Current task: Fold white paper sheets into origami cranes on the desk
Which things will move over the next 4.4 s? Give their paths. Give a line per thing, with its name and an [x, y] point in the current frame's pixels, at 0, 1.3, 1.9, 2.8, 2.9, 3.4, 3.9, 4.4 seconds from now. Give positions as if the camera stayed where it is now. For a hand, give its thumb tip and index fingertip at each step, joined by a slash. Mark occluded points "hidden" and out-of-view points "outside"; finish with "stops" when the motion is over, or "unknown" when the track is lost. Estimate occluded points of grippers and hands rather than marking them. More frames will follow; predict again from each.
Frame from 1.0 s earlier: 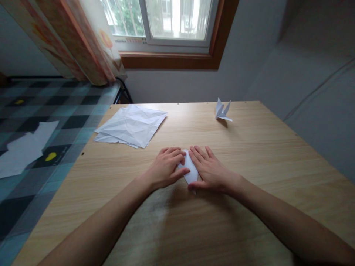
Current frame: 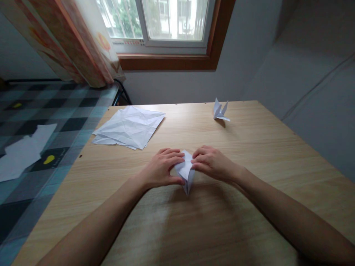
partly folded white origami paper: [186, 171] [186, 165] [209, 148] [185, 168] [185, 168] [185, 165] stops
left hand: [184, 183]/[185, 164] [179, 160]/[177, 165] [175, 155]/[176, 148] [182, 164]/[183, 164] [181, 164]/[182, 164] [178, 160]/[178, 156] [176, 158]/[176, 159] [183, 167]/[177, 164]
right hand: [191, 166]/[192, 167] [188, 165]/[183, 153] [209, 142]/[204, 142] [189, 164]/[183, 155] [190, 162]/[185, 157] [190, 161]/[189, 152] [194, 157]/[191, 159] [195, 162]/[191, 165]

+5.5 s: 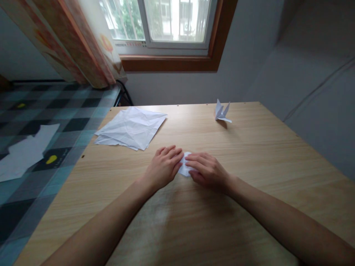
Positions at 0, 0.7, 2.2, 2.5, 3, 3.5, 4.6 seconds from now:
left hand: [181, 163]/[185, 157] [186, 172]/[182, 150] [184, 168]/[182, 171] [183, 166]/[180, 169] [182, 164]/[180, 165] [184, 168]/[182, 171] [184, 163]/[185, 154]
right hand: [191, 170]/[183, 167] [186, 176]/[184, 155] [190, 169]/[192, 171] [190, 167]/[191, 169] [191, 165]/[196, 168] [195, 164]/[185, 154] [191, 159]/[187, 155]

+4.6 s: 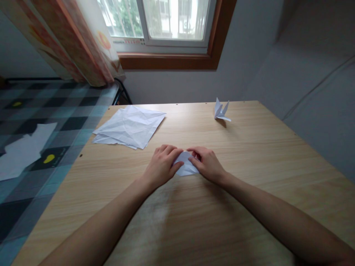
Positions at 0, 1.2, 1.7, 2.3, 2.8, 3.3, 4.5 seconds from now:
left hand: [182, 162]/[183, 153] [182, 162]/[184, 157] [185, 167]/[184, 158] [186, 167]/[180, 164] [183, 164]/[183, 160] [179, 159]/[175, 149] [186, 171]/[184, 147]
right hand: [190, 158]/[186, 154] [192, 161]/[186, 161] [191, 156]/[189, 156] [193, 159]/[189, 161] [192, 161]/[191, 165] [188, 161]/[192, 162] [185, 167]/[186, 152]

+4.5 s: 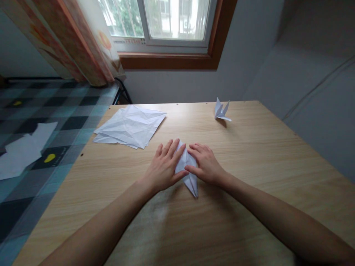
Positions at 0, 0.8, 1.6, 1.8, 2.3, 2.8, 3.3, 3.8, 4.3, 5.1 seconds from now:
partly folded white origami paper: [187, 166] [189, 165] [187, 164] [187, 165] [185, 164] [186, 160] [186, 158] [187, 157] [188, 155] [186, 159]
left hand: [187, 171]/[185, 147] [191, 175]/[182, 164] [182, 165]/[187, 162] [184, 167]/[185, 167] [183, 170]/[183, 171] [185, 167]/[181, 169] [184, 166]/[182, 168] [182, 159]/[179, 163] [182, 161]/[180, 160] [179, 155]/[178, 151]
right hand: [186, 167]/[186, 151] [191, 164]/[186, 153] [190, 165]/[187, 169] [190, 166]/[186, 168] [190, 170]/[188, 173] [188, 165]/[191, 169] [191, 164]/[191, 168] [193, 161]/[194, 164] [192, 160]/[191, 150] [192, 158]/[191, 154]

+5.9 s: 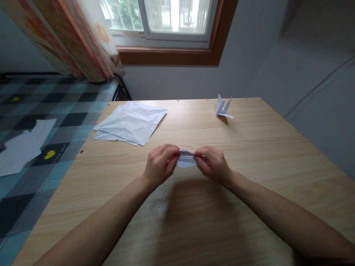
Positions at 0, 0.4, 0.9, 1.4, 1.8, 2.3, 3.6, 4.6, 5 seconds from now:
left hand: [177, 155]/[179, 155] [178, 155]/[180, 154] [178, 155]/[180, 156] [178, 154]/[180, 149] [178, 155]/[182, 151] [176, 156]/[183, 152] [182, 158]/[185, 157] [188, 170]/[188, 159] [188, 170]/[187, 159]
right hand: [197, 156]/[194, 159] [197, 157]/[193, 158] [197, 157]/[192, 160] [196, 156]/[192, 156] [201, 155]/[195, 156] [199, 154]/[196, 158] [192, 156]/[192, 158] [197, 164]/[196, 168] [195, 164]/[195, 166]

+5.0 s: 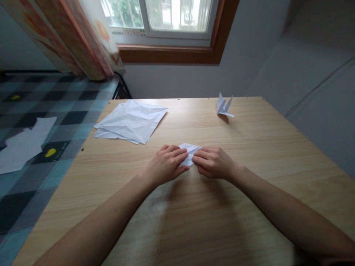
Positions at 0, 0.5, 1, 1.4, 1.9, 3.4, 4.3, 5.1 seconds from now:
partly folded white origami paper: [189, 154] [188, 151] [189, 157] [190, 162] [189, 160] [189, 154] stops
left hand: [189, 168]/[188, 157] [187, 160]/[186, 157] [186, 161]/[189, 158] [188, 159]/[179, 164] [187, 158]/[182, 148] [187, 166]/[188, 163] [186, 161]/[185, 163] [185, 159]/[182, 155]
right hand: [196, 162]/[196, 165] [195, 157]/[192, 156] [194, 158]/[193, 159] [196, 155]/[197, 157] [194, 152]/[198, 154] [193, 158]/[193, 158] [198, 157]/[196, 160] [194, 151]/[189, 144]

